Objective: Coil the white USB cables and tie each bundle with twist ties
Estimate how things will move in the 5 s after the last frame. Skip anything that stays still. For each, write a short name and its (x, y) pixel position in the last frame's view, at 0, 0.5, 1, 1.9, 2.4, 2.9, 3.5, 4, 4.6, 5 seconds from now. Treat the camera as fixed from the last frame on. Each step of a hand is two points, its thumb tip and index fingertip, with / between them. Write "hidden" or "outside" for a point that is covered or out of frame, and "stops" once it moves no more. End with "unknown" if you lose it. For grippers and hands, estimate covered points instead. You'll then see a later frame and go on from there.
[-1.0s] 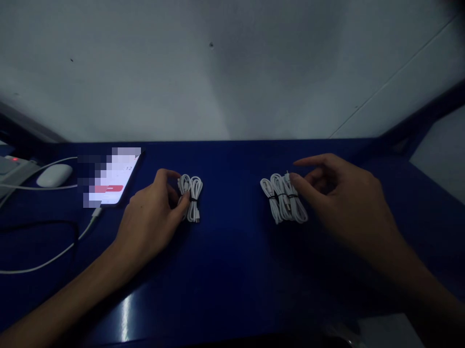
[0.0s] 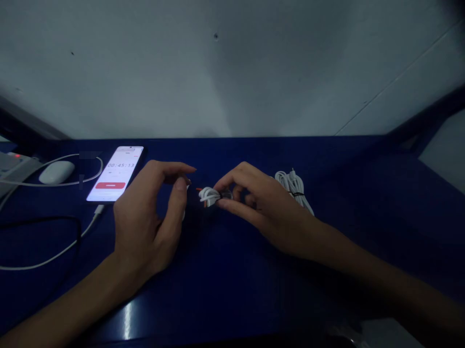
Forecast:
white coiled USB cable: (210, 196) (232, 197) (230, 197) (229, 201) (242, 213) (247, 223) (232, 197) (226, 198) (222, 207) (218, 206)
black twist tie: (217, 197) (231, 198) (228, 199) (232, 200) (242, 213) (240, 221) (225, 208) (225, 201) (229, 203) (231, 201)
white coiled USB cable: (185, 196) (192, 179) stops
left hand: (182, 179)/(192, 173) (231, 211)/(227, 185) (229, 216)/(220, 190) (224, 210)/(226, 206) (227, 224)/(239, 226) (234, 240)/(251, 219) (232, 222)/(234, 200) (220, 194)/(240, 208) (216, 198)/(226, 202) (217, 194)/(233, 203)
right hand: (216, 202)/(212, 198) (230, 207)/(214, 191) (227, 213)/(222, 200) (233, 204)/(228, 203) (237, 204)/(241, 216) (240, 212)/(241, 221) (235, 206)/(249, 220) (232, 213)/(241, 231) (233, 205)/(241, 219) (238, 203)/(243, 217)

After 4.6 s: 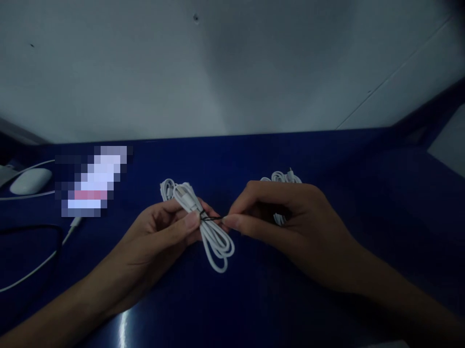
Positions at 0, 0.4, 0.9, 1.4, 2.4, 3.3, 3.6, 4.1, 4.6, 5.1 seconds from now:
white coiled USB cable: (205, 223) (197, 226) (204, 221) (201, 216) (189, 204) (196, 214) (197, 218) (200, 220) (205, 220) (199, 215)
black twist tie: (214, 218) (216, 217) (221, 216) (226, 226) (220, 195) (224, 203) (224, 206) (226, 207) (230, 204) (226, 208)
left hand: (201, 210)/(213, 214) (200, 207)/(220, 217) (208, 216)/(215, 215) (213, 224)/(220, 223) (205, 205)/(200, 196) (210, 213)/(208, 209) (215, 221)/(216, 214) (216, 223)/(218, 219) (216, 222)/(218, 213) (213, 215)/(213, 211)
right hand: (219, 221)/(230, 237) (225, 217)/(232, 235) (230, 224)/(252, 237) (237, 228)/(264, 243) (231, 196)/(238, 208) (233, 204)/(240, 209) (234, 204)/(241, 210) (230, 193)/(248, 211) (236, 190)/(255, 209) (235, 197)/(255, 214)

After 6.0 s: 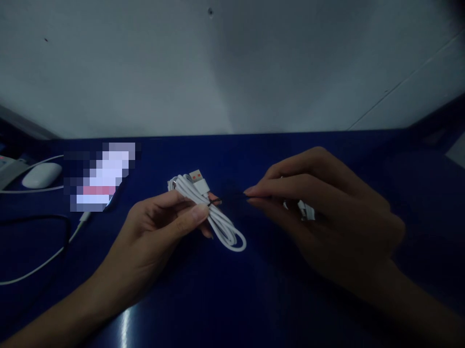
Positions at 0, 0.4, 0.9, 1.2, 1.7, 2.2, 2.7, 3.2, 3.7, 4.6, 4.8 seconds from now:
white coiled USB cable: (209, 210) (213, 215) (213, 216) (208, 214) (197, 209) (199, 199) (208, 209) (212, 215) stops
black twist tie: (230, 197) (233, 201) (239, 206) (237, 209) (234, 210) (227, 196) (222, 203) (228, 209) (234, 206) (232, 202) (230, 203)
left hand: (216, 203)/(220, 207) (220, 209)/(225, 215) (222, 222)/(231, 218) (215, 223)/(221, 215) (210, 214)/(209, 207) (205, 196)/(205, 189) (205, 204)/(213, 215) (214, 209)/(219, 215) (223, 219)/(223, 210) stops
right hand: (251, 193)/(247, 198) (250, 193)/(249, 204) (237, 200)/(250, 206) (236, 199)/(252, 221) (241, 208)/(265, 239) (247, 200)/(252, 209) (243, 212)/(239, 218) (244, 204)/(237, 217) (247, 198)/(251, 213) (243, 194)/(252, 203) (246, 193)/(242, 198)

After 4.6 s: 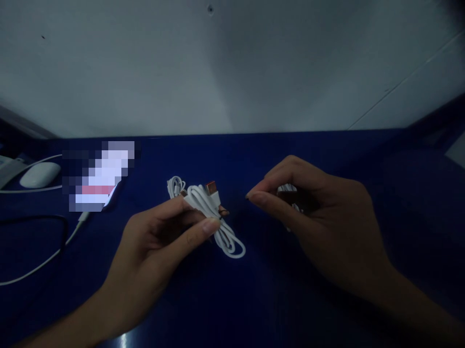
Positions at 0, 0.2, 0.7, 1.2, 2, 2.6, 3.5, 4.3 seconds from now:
white coiled USB cable: (215, 218) (213, 217) (212, 218) (211, 217) (203, 205) (205, 208) (201, 204) (182, 188)
black twist tie: (235, 203) (233, 204) (228, 212) (230, 215) (223, 212) (227, 212) (223, 216) (219, 228)
left hand: (224, 218)/(226, 210) (224, 217)/(226, 211) (224, 225)/(219, 226) (220, 223)/(213, 237) (221, 211)/(216, 202) (216, 217)/(223, 214) (219, 213)/(220, 202) (193, 179)/(199, 185)
right hand: (246, 194)/(255, 204) (249, 194)/(245, 199) (245, 197)/(241, 215) (252, 202)/(241, 216) (243, 210)/(235, 222) (244, 212)/(229, 226) (238, 204)/(237, 220) (230, 217)/(232, 234)

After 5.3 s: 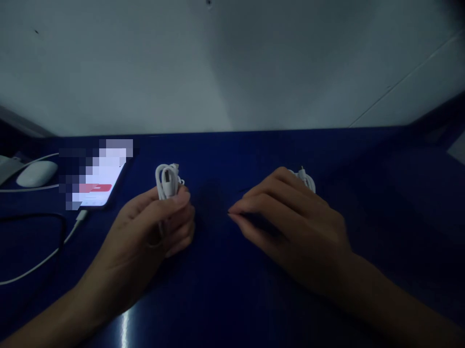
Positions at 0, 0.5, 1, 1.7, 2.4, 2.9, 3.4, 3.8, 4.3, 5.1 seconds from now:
white coiled USB cable: (167, 193) (171, 199) (176, 206) (178, 205) (172, 201) (179, 209) (184, 219) (181, 214) (171, 201) (170, 199)
black twist tie: (222, 213) (220, 214) (219, 220) (218, 216) (220, 209) (218, 221) (216, 228) (215, 227) (223, 209) (222, 219)
left hand: (198, 189)/(184, 212) (208, 197)/(201, 215) (212, 206)/(207, 229) (212, 194)/(212, 216) (202, 201)/(200, 227) (214, 210)/(202, 237) (213, 233)/(198, 263) (215, 234)/(201, 252) (209, 212)/(184, 235) (205, 201)/(177, 235)
right hand: (235, 204)/(236, 216) (236, 205)/(234, 222) (228, 209)/(233, 227) (235, 207)/(231, 224) (239, 205)/(233, 210) (228, 209)/(230, 223) unknown

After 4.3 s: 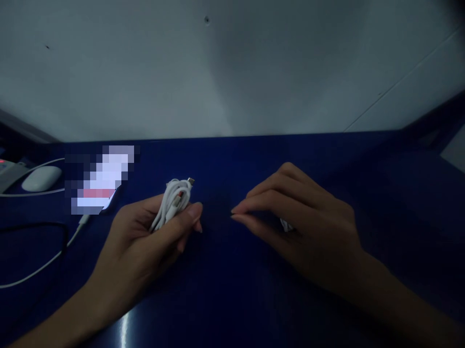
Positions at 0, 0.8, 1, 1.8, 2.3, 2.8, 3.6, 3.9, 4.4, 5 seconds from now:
white coiled USB cable: (172, 205) (171, 203) (175, 204) (197, 227) (189, 221) (188, 216) (180, 211) (179, 211) (183, 209) (181, 207)
black twist tie: (222, 213) (221, 222) (219, 215) (228, 229) (224, 223) (222, 228) (216, 232) (216, 233) (217, 224) (219, 225)
left hand: (208, 215)/(185, 238) (205, 205)/(179, 238) (206, 207)/(187, 237) (222, 253)/(217, 266) (223, 224)/(212, 252) (217, 225)/(214, 248) (206, 216)/(200, 257) (204, 218)/(199, 256) (216, 202)/(214, 228) (208, 216)/(202, 250)
right hand: (236, 207)/(239, 219) (239, 214)/(238, 229) (242, 211)/(238, 213) (233, 219)/(237, 232) (230, 213)/(232, 228) (227, 218)/(232, 240) (223, 227)/(226, 246) (223, 228)/(225, 247) (229, 218)/(234, 243) (232, 216)/(235, 242)

